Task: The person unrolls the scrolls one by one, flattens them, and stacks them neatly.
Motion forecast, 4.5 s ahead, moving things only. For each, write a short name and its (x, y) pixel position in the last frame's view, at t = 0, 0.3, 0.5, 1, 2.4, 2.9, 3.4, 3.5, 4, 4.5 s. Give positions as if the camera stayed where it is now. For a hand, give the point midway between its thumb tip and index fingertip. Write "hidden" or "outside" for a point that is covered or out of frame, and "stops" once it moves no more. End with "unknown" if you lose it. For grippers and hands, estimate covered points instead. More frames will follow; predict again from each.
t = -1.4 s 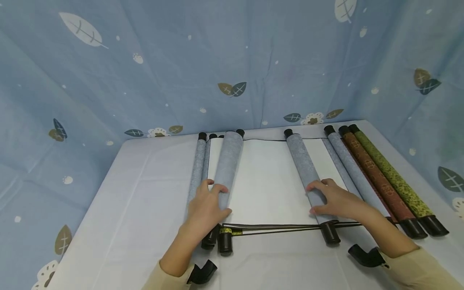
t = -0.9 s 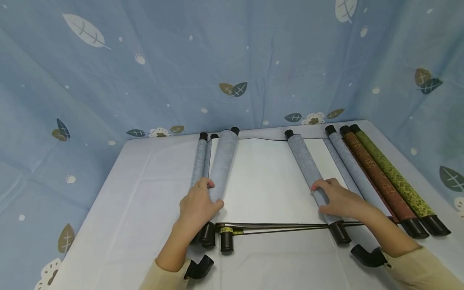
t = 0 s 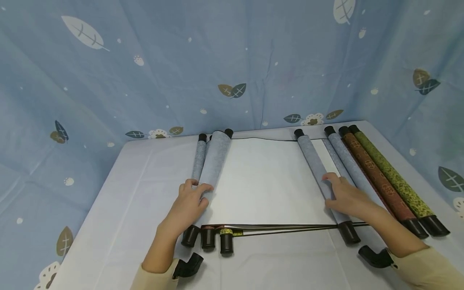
left hand: (206, 195) (206, 200) (203, 198) (199, 195) (192, 196) (183, 196) (183, 198) (179, 198) (175, 200) (172, 200)
right hand: (325, 192) (324, 196) (324, 198) (329, 196) (338, 197) (340, 196) (342, 196) (342, 196) (345, 195) (346, 193)

